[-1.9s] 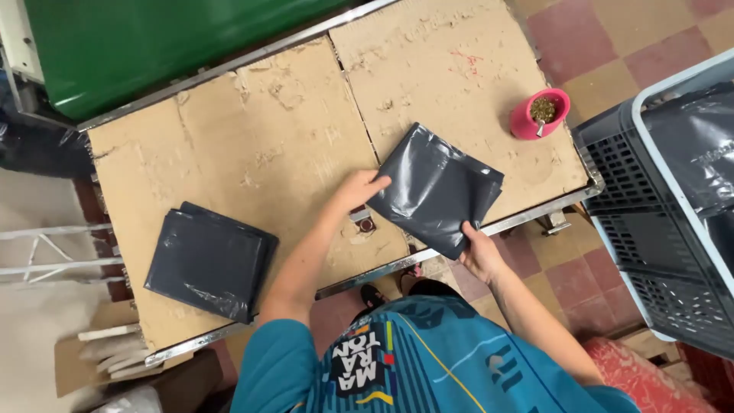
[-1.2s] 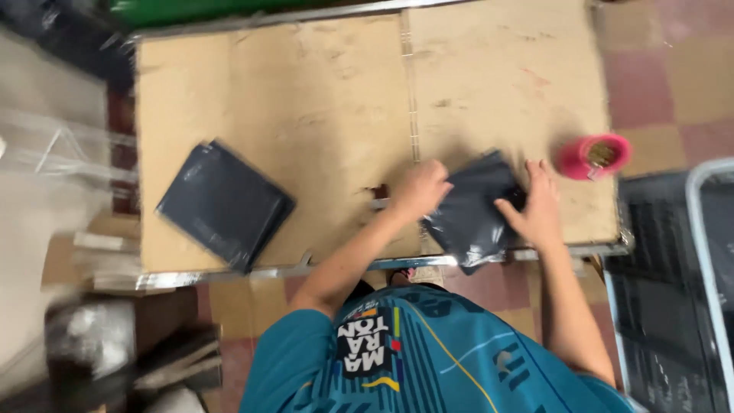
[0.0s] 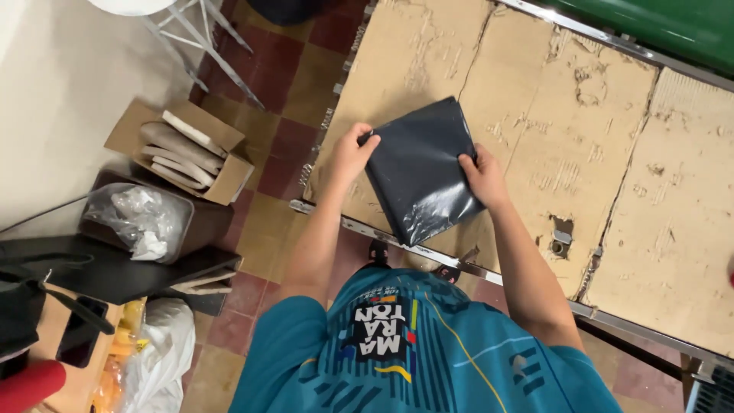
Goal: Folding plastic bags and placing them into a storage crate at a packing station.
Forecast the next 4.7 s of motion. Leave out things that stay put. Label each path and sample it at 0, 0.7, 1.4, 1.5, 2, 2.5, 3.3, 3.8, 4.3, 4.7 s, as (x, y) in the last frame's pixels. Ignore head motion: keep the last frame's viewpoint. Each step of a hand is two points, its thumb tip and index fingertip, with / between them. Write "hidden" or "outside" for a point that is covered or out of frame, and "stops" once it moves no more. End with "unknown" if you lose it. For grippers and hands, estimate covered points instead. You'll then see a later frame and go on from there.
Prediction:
black plastic bag: (422, 170) (434, 176) (629, 321) (647, 337) outside outside hidden hidden hidden hidden
black plastic bag: (417, 174) (420, 181) (572, 292) (594, 308) outside outside hidden hidden hidden hidden
left hand: (380, 139)/(370, 130) (428, 143)/(403, 111) (658, 315)/(674, 307) (731, 371)/outside outside outside (692, 351)/(696, 359) (592, 311)/(603, 321) (464, 229)/(468, 235) (423, 146)/(414, 152)
right hand: (462, 154)/(462, 154) (442, 209)/(414, 204) (629, 321)/(647, 299) (685, 380)/(702, 346) outside outside outside (665, 280)/(678, 264) (607, 249)/(636, 238) (605, 245)/(632, 235)

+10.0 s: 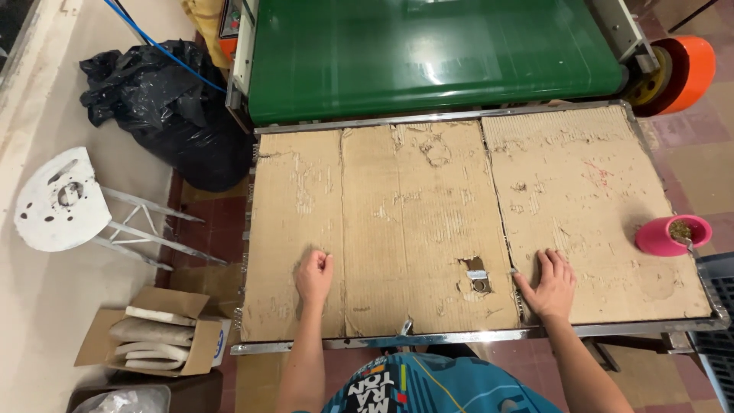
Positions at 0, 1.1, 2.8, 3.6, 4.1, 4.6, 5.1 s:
pink mate cup with metal straw: (672, 234) (672, 234) (672, 234) (677, 234) (650, 246) (706, 291) (714, 241)
right hand: (514, 273)/(539, 251) (514, 268)/(540, 251) (510, 274)/(537, 255) (648, 236)/(714, 234) (604, 252)/(691, 225) (642, 315)/outside (656, 258)/outside

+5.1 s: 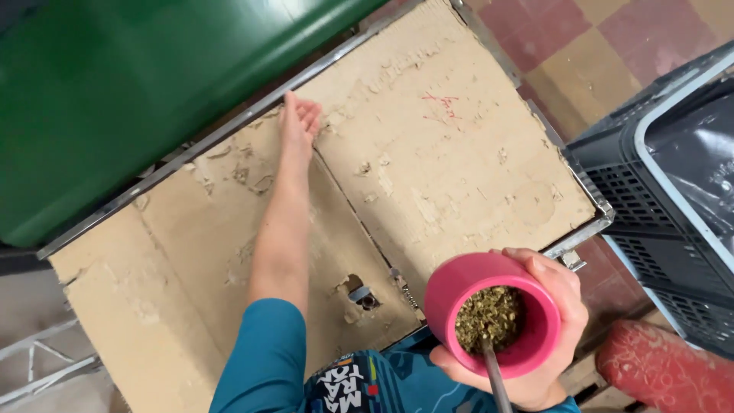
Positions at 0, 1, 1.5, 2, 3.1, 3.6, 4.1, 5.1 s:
pink mate cup with metal straw: (492, 314) (534, 149) stops
black plastic bag: hidden (321, 95) (346, 290) (357, 177) (363, 201) (375, 250) (371, 256) (431, 238)
left hand: (287, 93)/(306, 103) (312, 185)/(307, 180) (319, 353)/(290, 326) (273, 259)/(250, 258) (375, 217)/(370, 196) (243, 231)/(283, 220) (371, 262)/(355, 231) (364, 239)/(367, 246)
right hand: (434, 363)/(540, 269) (509, 200)/(568, 185) (467, 320)/(468, 320) (443, 189)/(454, 183) (388, 108)/(386, 73) (448, 266)/(431, 269) (342, 265)/(341, 229) (464, 277)/(456, 274)

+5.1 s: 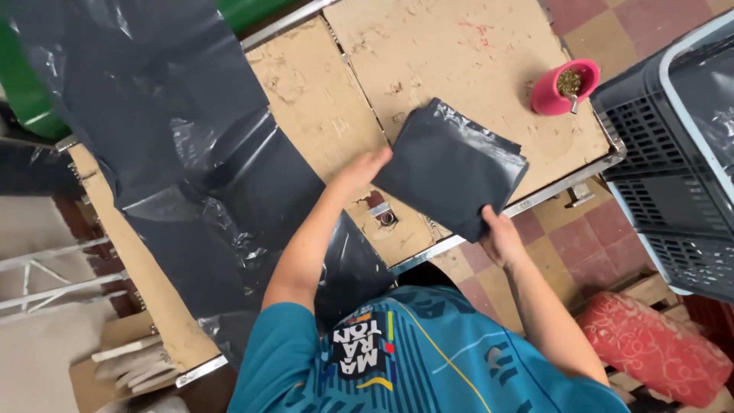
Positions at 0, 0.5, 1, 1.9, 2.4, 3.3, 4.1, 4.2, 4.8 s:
black plastic bag: (189, 172) (189, 172) (260, 237) (255, 244) (266, 267) (224, 168) (230, 202) (227, 204) (249, 195)
left hand: (393, 155)/(393, 167) (370, 188)/(350, 172) (213, 322)/(205, 334) (192, 320)/(182, 320) (213, 356)/(207, 349) (163, 255)/(173, 256) (209, 314)/(197, 320) (229, 301)/(206, 300) (217, 197)/(195, 185)
right hand: (482, 204)/(473, 204) (479, 200)/(490, 198) (332, 220)/(347, 206) (297, 282)/(301, 266) (336, 313)/(343, 274) (309, 190)/(344, 183) (348, 232)/(342, 217) (324, 252)/(313, 237) (266, 125)/(262, 98)

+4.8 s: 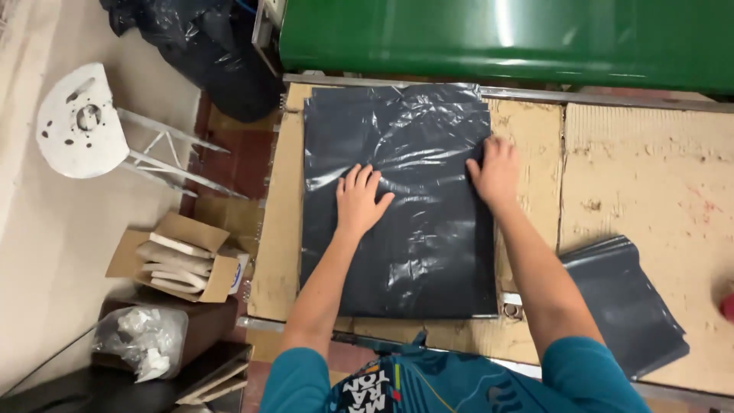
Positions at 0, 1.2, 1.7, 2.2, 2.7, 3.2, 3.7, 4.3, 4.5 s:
black plastic bag: (398, 201) (386, 240) (391, 257) (394, 267) (401, 268) (438, 268) (447, 267) (647, 323) (634, 311)
left hand: (391, 192)/(381, 171) (298, 189)/(334, 194) (300, 279)/(291, 245) (306, 309)/(313, 308) (344, 333)/(342, 331) (391, 231)/(397, 255) (411, 244)/(394, 232) (592, 284)/(576, 263) (595, 255)/(574, 241)
right hand: (466, 159)/(481, 137) (479, 253)/(473, 239) (491, 283)/(478, 261) (493, 304)/(480, 303) (395, 330)/(385, 309) (452, 327)/(445, 322) (467, 305)/(464, 308) (639, 357)/(701, 373) (651, 349)/(713, 364)

